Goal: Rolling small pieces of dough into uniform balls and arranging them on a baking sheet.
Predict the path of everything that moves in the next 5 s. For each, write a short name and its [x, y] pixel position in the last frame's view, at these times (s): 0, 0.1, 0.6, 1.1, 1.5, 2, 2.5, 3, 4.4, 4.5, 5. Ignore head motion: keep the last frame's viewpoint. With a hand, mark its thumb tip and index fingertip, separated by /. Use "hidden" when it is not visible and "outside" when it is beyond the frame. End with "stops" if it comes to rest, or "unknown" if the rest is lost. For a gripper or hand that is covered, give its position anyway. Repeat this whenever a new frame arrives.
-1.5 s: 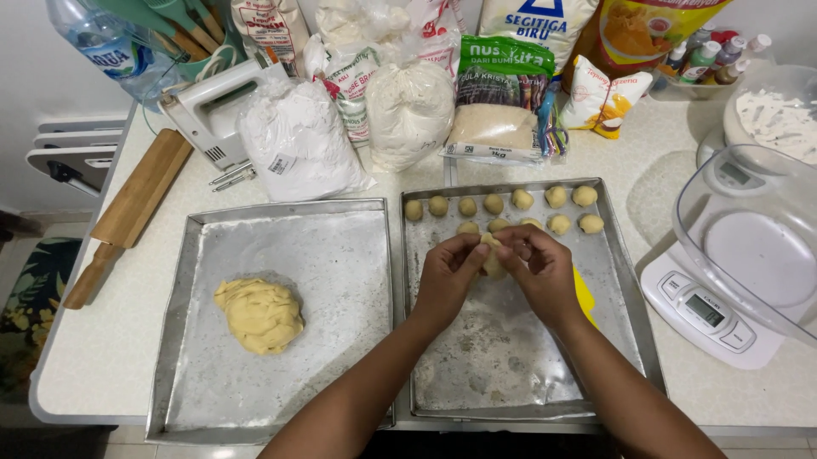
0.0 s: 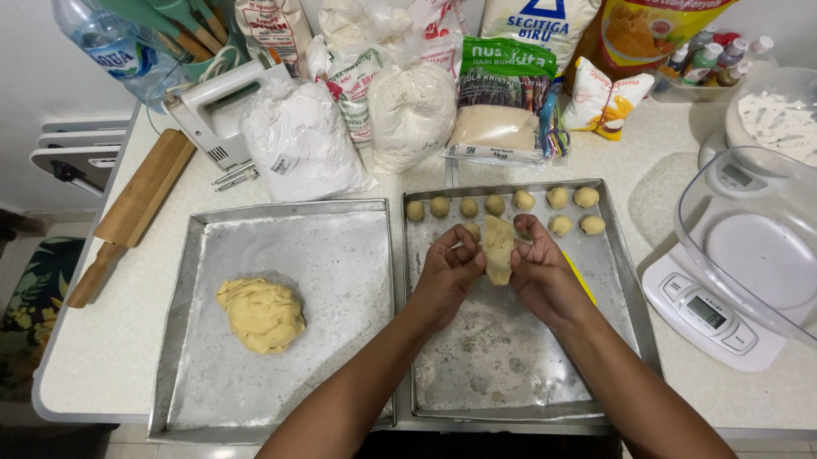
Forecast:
left hand: [486, 255]/[471, 251] [484, 253]/[471, 249] [496, 247]/[498, 233] [499, 250]/[488, 234] [484, 246]/[487, 236] [499, 253]/[490, 240] [483, 241]/[479, 233] [486, 244]/[492, 223] [488, 250]/[484, 244] [489, 250]/[486, 243] [485, 241]/[482, 235]
right hand: [510, 255]/[520, 231] [511, 252]/[517, 228] [508, 246]/[507, 234] [496, 251]/[502, 227] [503, 246]/[491, 226] [499, 250]/[495, 235] [502, 246]/[508, 235] [511, 233]/[507, 221] [510, 244]/[506, 238] [510, 243]/[505, 238] [494, 249]/[499, 221]

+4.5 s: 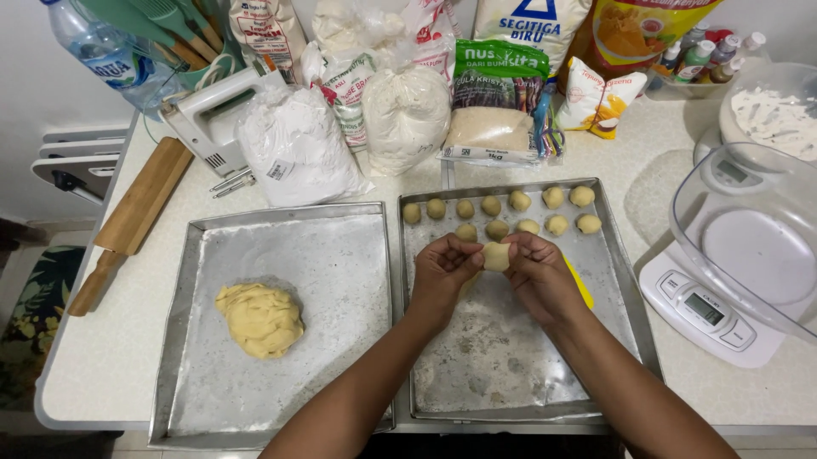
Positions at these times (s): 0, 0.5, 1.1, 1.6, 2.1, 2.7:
small piece of yellow dough: [495, 256] [490, 238] [489, 242] [483, 246] [489, 250] [484, 255]
right hand: [506, 245]/[502, 240] [490, 251]/[494, 223] [492, 250]/[498, 233] [491, 254]/[491, 239] [488, 256]/[492, 237] [485, 265]/[488, 245]

